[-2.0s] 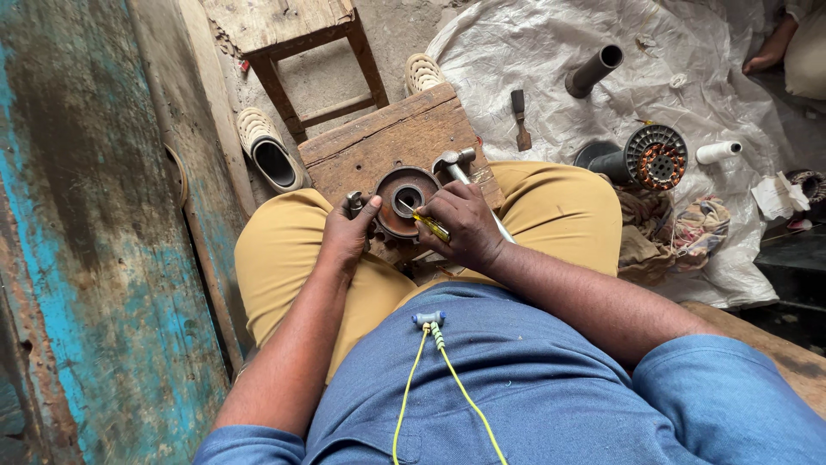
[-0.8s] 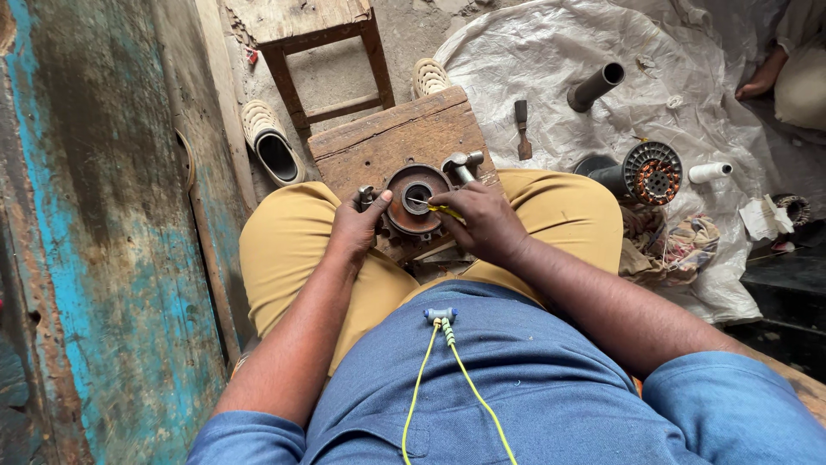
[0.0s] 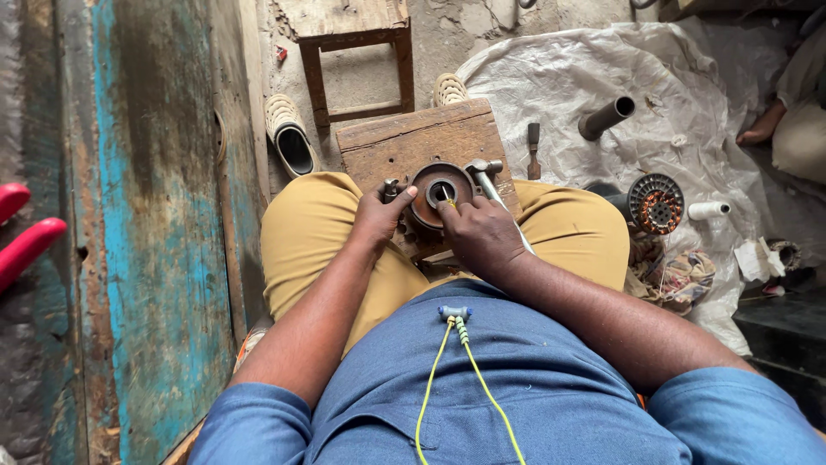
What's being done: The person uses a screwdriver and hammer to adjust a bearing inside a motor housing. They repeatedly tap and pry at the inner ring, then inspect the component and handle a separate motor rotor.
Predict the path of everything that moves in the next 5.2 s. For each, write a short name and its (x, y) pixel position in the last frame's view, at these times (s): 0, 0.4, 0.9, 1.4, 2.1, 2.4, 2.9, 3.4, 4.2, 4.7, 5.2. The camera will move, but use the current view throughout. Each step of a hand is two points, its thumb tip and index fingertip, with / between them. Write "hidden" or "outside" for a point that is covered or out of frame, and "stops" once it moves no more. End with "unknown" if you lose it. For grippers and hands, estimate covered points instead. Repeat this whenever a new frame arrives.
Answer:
yellow-handled screwdriver: (450, 203) (439, 219) (431, 223) (425, 165) (484, 168) (497, 172) (471, 172) (466, 174) (475, 176) (476, 176) (504, 172)
cylindrical steel punch: (388, 190) (392, 188) (392, 189) (397, 187) (393, 184) (384, 181) (408, 194) (404, 192) (407, 190) (408, 189) (395, 180)
left hand: (414, 190)/(410, 192) (415, 190)/(409, 193) (417, 190)/(409, 192) (419, 190)/(414, 187) (418, 183)/(412, 186) (410, 178)/(406, 182) (434, 199)/(429, 185) (430, 192)/(427, 187) (434, 191)/(431, 189) (434, 191)/(432, 190) (423, 177)/(416, 187)
right hand: (453, 225)/(449, 212) (448, 238)/(429, 208) (446, 236)/(425, 205) (423, 178)/(446, 172) (485, 160)/(481, 168) (508, 162)/(500, 172) (479, 163)/(476, 170) (476, 166)/(472, 173) (486, 168)/(482, 176) (485, 168)/(483, 176) (517, 162)/(510, 170)

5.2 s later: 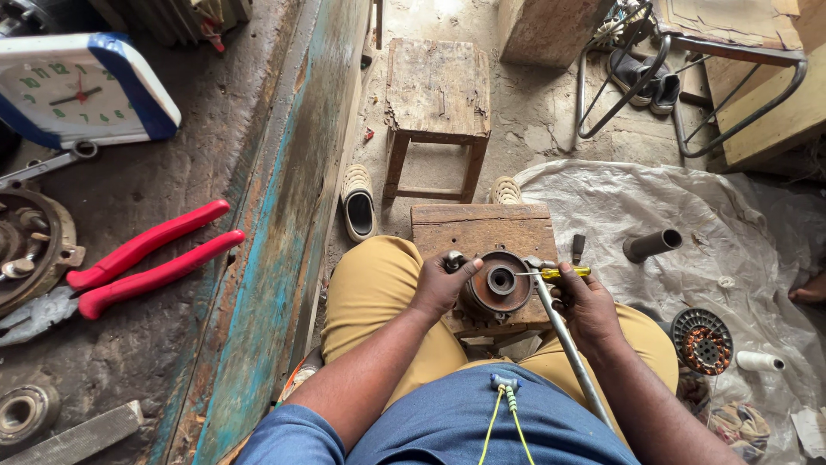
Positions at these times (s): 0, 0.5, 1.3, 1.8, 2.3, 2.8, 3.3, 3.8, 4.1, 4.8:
yellow-handled screwdriver: (554, 273) (554, 276) (534, 273) (531, 273) (496, 276) (501, 244) (550, 267) (515, 257) (517, 251) (511, 251)
left hand: (479, 264)/(470, 271) (466, 250)/(455, 227) (470, 267)/(466, 261) stops
right hand: (567, 267)/(558, 272) (567, 269)/(559, 276) (535, 277)/(538, 266) (526, 275)/(526, 268) (504, 305)/(493, 289) (493, 258)/(507, 247) (542, 270)/(547, 263) (501, 265)/(511, 258) (506, 262)/(513, 254) (500, 260)/(511, 251)

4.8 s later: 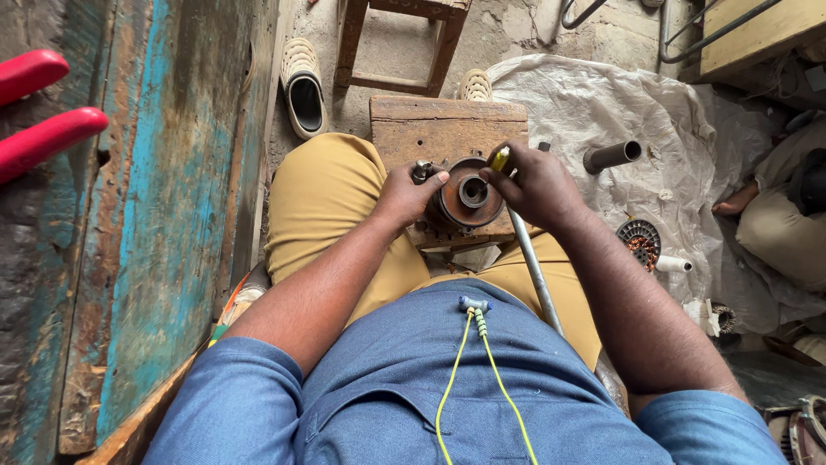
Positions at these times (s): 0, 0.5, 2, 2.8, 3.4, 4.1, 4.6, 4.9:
yellow-handled screwdriver: (497, 164) (495, 180) (518, 178) (511, 179) (536, 180) (514, 189) (507, 189) (524, 182)
cylindrical steel punch: (421, 172) (422, 172) (428, 173) (432, 175) (403, 156) (435, 181) (438, 179) (426, 169)
left hand: (445, 177)/(441, 175) (446, 176)/(442, 174) (459, 177)/(454, 175) (461, 182)/(457, 182) (433, 148)/(428, 142) (464, 191)/(463, 186) (460, 189)/(462, 185) (450, 174)/(452, 173)
right hand: (484, 175)/(497, 164) (484, 187)/(489, 177) (528, 184)/(534, 168) (519, 185)/(523, 170) (546, 185)/(550, 171) (512, 197)/(517, 182) (507, 200)/(513, 185) (526, 190)/(534, 176)

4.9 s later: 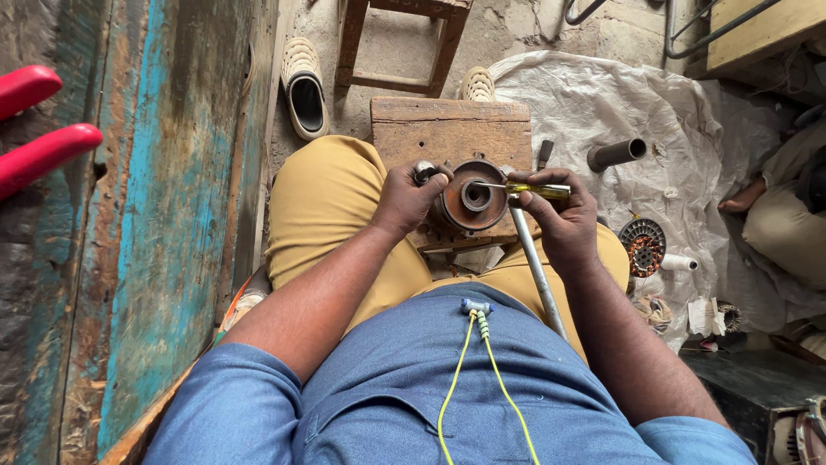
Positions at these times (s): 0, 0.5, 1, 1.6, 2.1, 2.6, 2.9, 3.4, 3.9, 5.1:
yellow-handled screwdriver: (521, 187) (513, 191) (545, 179) (390, 208) outside hidden hidden hidden hidden hidden
steel claw hammer: (530, 251) (530, 251) (530, 251) (530, 251) (530, 251) (530, 251) (546, 247) (537, 244) (531, 239) (603, 203)
cylindrical steel punch: (422, 173) (433, 180) (436, 159) (426, 126) (421, 138) (416, 149) (415, 169) (448, 157) (505, 154) (518, 163)
left hand: (447, 178)/(448, 177) (463, 186)/(461, 185) (459, 158)/(462, 164) (445, 126)/(439, 132) (453, 150)/(446, 137) (441, 141)/(433, 147) (409, 141)/(413, 134) (461, 158)/(464, 138) (519, 164)/(518, 148) (515, 180)/(521, 150)
right hand: (523, 195)/(531, 182) (513, 198)/(519, 182) (547, 186)/(553, 170) (373, 251)/(347, 221) (175, 329)/(42, 277) (527, 228)/(536, 201) (534, 230)/(544, 204) (518, 230)/(522, 209) (513, 232)/(529, 215) (609, 209)/(590, 201)

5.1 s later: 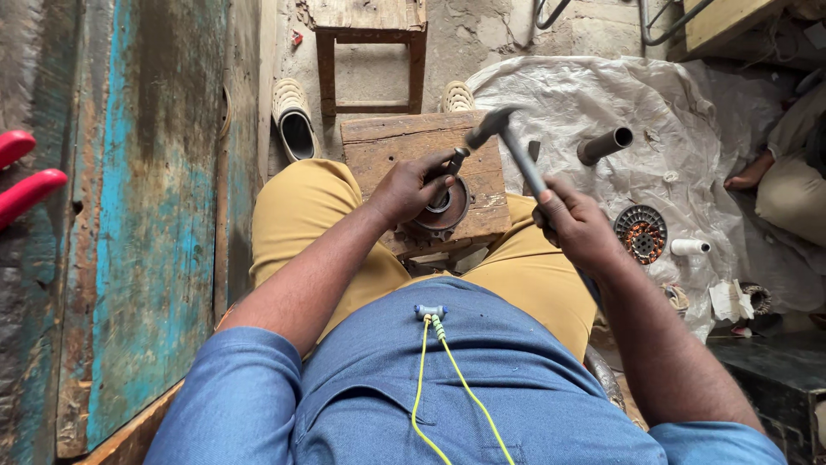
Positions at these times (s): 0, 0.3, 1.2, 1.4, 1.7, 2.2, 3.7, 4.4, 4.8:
steel claw hammer: (539, 190) (535, 188) (566, 204) (569, 201) (570, 212) (529, 222) (497, 176) stops
round rusty motor housing: (439, 201) (439, 201) (439, 201) (439, 201) (439, 201) (439, 201) (428, 183) stops
cylindrical steel punch: (453, 164) (459, 161) (483, 159) (485, 162) (491, 165) (345, 150) (384, 156) (346, 132) (344, 132)
left hand: (452, 181)/(455, 152) (454, 181)/(463, 154) (481, 173)/(493, 147) (480, 176)/(496, 151) (482, 176)/(504, 157) (365, 144)/(361, 147) (412, 160)/(399, 158) (347, 113)/(370, 134) (352, 113)/(371, 131)
right hand: (543, 195)/(529, 190) (542, 196)/(527, 186) (570, 217)/(554, 209) (575, 218)/(558, 206) (574, 228)/(559, 219) (519, 223)/(523, 191) (466, 167)/(451, 146) (428, 205)/(416, 149) (431, 209)/(418, 156)

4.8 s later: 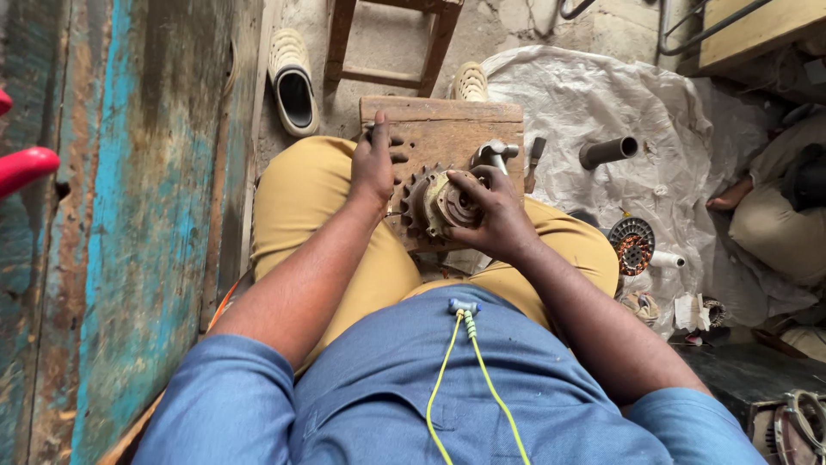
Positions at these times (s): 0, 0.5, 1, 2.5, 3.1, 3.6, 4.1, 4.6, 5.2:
round rusty motor housing: (453, 204) (452, 215) (466, 202) (473, 197) (450, 236) stops
cylindrical steel punch: (369, 132) (371, 134) (423, 158) (429, 158) (384, 142) (315, 179) outside outside outside
left hand: (383, 114)/(397, 133) (382, 116)/(398, 135) (449, 164)/(437, 169) (460, 170)/(442, 166) (396, 157)/(402, 157) (266, 233)/(265, 203) outside outside outside
right hand: (455, 233)/(452, 175) (456, 244)/(452, 190) (504, 184)/(479, 187) (503, 190)/(504, 181) (545, 220)/(543, 207) (543, 210)/(539, 201) (548, 214)/(543, 204) (545, 215)/(539, 202) (531, 227)/(525, 209)

